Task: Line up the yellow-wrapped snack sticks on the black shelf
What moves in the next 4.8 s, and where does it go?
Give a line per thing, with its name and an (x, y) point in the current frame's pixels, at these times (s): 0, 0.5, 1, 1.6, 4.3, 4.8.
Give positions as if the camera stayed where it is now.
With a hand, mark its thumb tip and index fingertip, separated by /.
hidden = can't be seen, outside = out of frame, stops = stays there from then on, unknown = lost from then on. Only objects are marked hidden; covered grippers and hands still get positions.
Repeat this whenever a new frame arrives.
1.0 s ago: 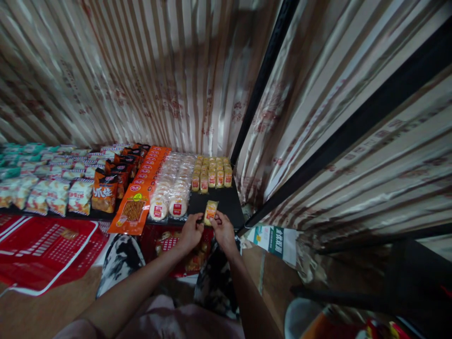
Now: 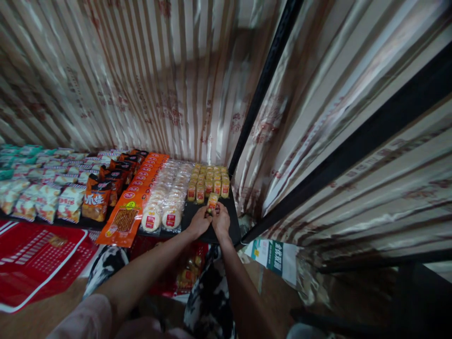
yellow-wrapped snack stick: (213, 202) (211, 196) stops
right hand: (215, 210)/(215, 203) (215, 204)/(214, 197) (214, 201)/(213, 196) (212, 202)/(211, 200) unknown

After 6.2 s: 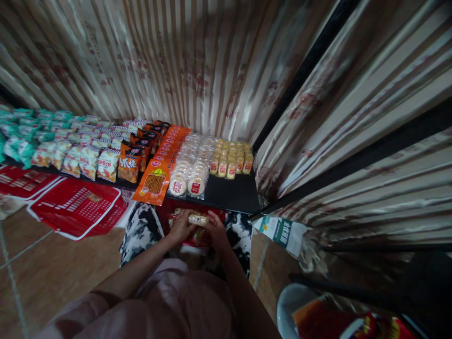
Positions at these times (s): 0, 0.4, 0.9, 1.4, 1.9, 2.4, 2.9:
yellow-wrapped snack stick: (198, 219) (206, 219) (218, 216) (225, 213) (227, 212) (233, 207) (240, 189)
left hand: (193, 224)/(194, 214) (200, 225)/(201, 212) (208, 222)/(215, 216) (212, 220)/(221, 214) (220, 207)/(227, 204) (226, 205)/(234, 197) (227, 196)/(235, 182)
right hand: (205, 224)/(208, 212) (213, 224)/(215, 214) (226, 217)/(227, 212) (240, 216)/(237, 211) (233, 219)/(234, 209) (231, 212)/(233, 203) (238, 194)/(244, 188)

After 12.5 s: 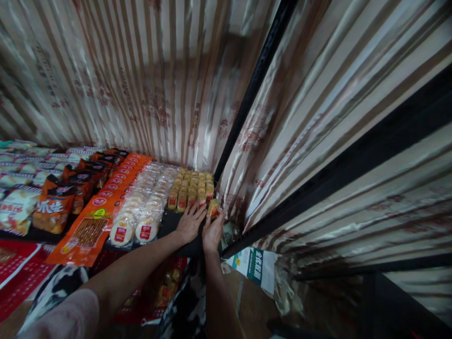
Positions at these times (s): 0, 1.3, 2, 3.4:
left hand: (201, 224)/(207, 212) (198, 223)/(205, 212) (199, 223)/(205, 213) (152, 287)/(161, 273)
right hand: (211, 216)/(216, 210) (209, 211)/(207, 208) (207, 215)/(206, 207) (159, 276)/(154, 266)

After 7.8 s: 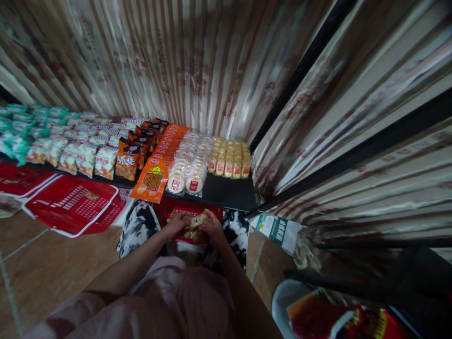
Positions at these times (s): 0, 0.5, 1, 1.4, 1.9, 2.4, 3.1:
yellow-wrapped snack stick: (198, 220) (204, 220) (210, 217) (212, 218) (214, 217) (220, 213) (221, 200)
left hand: (191, 222)/(192, 217) (198, 216)/(200, 214) (206, 214)/(206, 211) (208, 212)/(206, 214) (210, 214)/(207, 208) (216, 222)/(213, 216) (215, 210)/(216, 204)
right hand: (203, 220)/(203, 210) (210, 219)/(210, 214) (217, 216)/(214, 219) (221, 215)/(216, 221) (225, 216)/(221, 216) (225, 211)/(227, 206) (221, 206)/(222, 200)

